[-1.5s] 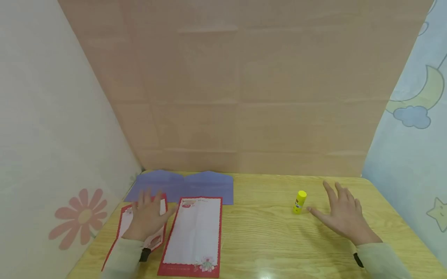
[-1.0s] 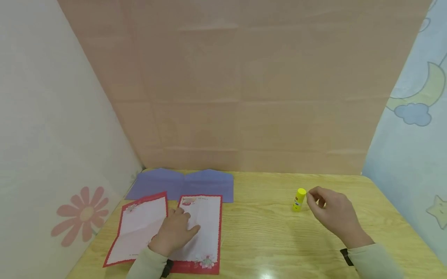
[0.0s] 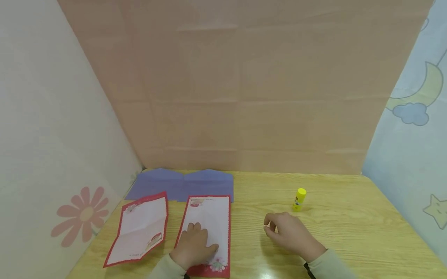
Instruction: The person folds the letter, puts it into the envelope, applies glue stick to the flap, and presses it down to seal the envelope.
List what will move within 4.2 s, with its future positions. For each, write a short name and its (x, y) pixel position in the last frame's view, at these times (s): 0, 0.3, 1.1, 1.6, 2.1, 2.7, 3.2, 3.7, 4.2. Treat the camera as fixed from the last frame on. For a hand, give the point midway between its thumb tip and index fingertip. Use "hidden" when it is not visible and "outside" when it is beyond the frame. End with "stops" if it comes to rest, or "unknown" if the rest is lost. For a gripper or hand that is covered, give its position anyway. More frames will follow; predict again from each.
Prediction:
red-bordered letter paper: (208, 232) (217, 233) (226, 235) (230, 236) (235, 233) (241, 218) (243, 215) (247, 231) (244, 234)
left hand: (214, 250) (223, 253) (209, 231) (216, 224) (215, 215) (217, 210) (220, 213) stops
right hand: (269, 231) (265, 233) (262, 234) (260, 239) (260, 228) (267, 214) stops

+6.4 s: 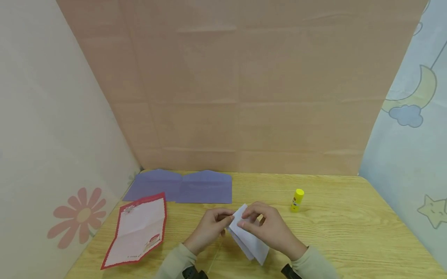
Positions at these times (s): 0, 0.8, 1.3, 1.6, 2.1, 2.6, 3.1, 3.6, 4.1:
red-bordered letter paper: (249, 241) (250, 239) (252, 248) (252, 248) (256, 241) (249, 226) (244, 221) (244, 219) (243, 217)
left hand: (239, 217) (243, 222) (244, 226) (245, 227) (240, 228) (232, 219) (227, 216) (227, 214) (224, 213)
right hand: (244, 223) (252, 217) (249, 220) (250, 220) (256, 213) (257, 217) (260, 221) (263, 222) (264, 218)

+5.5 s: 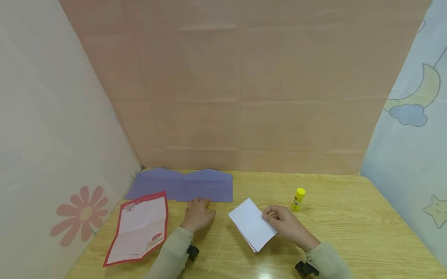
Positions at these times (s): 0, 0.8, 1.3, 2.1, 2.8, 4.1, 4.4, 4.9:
red-bordered letter paper: (252, 225) (252, 227) (253, 225) (256, 220) (253, 215) (248, 201) (249, 211) (245, 218)
purple envelope: (207, 186) (211, 194) (226, 208) (232, 222) (238, 229) (253, 236) stops
left hand: (215, 207) (221, 225) (236, 252) (226, 230) (228, 236) (233, 241) stops
right hand: (266, 220) (265, 219) (266, 219) (271, 219) (269, 214) (265, 204) (264, 209) (261, 221)

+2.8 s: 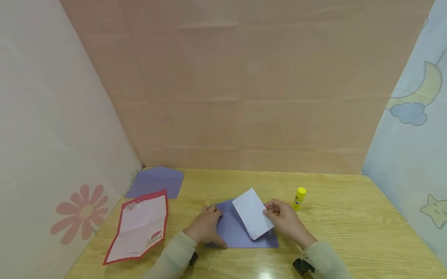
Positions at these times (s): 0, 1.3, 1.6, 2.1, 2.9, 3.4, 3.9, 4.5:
red-bordered letter paper: (253, 214) (248, 201) (248, 210) (245, 218) (258, 188) (253, 191) hidden hidden
purple envelope: (237, 229) (253, 235) (253, 236) (252, 236) (247, 201) (243, 203) (245, 205) (247, 208)
left hand: (228, 236) (233, 240) (233, 240) (233, 240) (228, 209) (228, 215) stops
right hand: (269, 213) (265, 203) (264, 209) (261, 220) (267, 205) (262, 207) stops

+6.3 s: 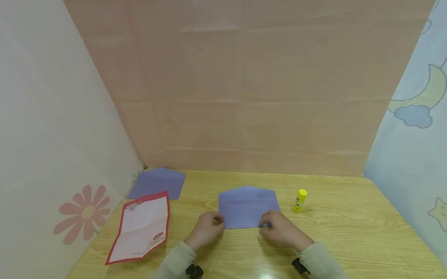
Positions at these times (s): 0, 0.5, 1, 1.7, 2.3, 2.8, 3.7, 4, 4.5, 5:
yellow glue stick: (300, 203) (300, 203) (300, 203) (300, 203) (300, 202) (300, 202) (293, 200) (282, 203) (257, 219) (247, 227)
yellow glue stick cap: (302, 193) (302, 193) (302, 193) (302, 193) (303, 193) (303, 193) (296, 190) (283, 190) (252, 205) (240, 212)
left hand: (227, 226) (233, 234) (233, 228) (232, 229) (234, 230) (230, 229) (230, 227) (239, 222) (248, 212) (244, 214)
right hand: (263, 235) (263, 234) (262, 230) (302, 190) (308, 201) (306, 204) (297, 203) (285, 206) (258, 225) (246, 233)

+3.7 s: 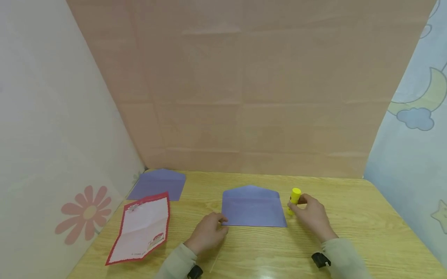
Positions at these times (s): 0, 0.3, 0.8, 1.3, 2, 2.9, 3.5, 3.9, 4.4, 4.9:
yellow glue stick: (293, 201) (282, 204) (258, 220) (248, 229) (245, 229) (243, 228) (242, 231) (243, 230) (245, 228) (248, 212)
yellow glue stick cap: (296, 192) (283, 192) (252, 206) (241, 213) (238, 213) (236, 213) (236, 213) (234, 211) (228, 206) (207, 218)
left hand: (231, 229) (240, 224) (249, 213) (245, 216) (243, 215) (242, 215) (242, 214) (241, 213) (234, 211) (210, 223)
right hand: (298, 205) (285, 208) (258, 226) (247, 234) (245, 236) (243, 236) (242, 236) (243, 235) (247, 236) (249, 216)

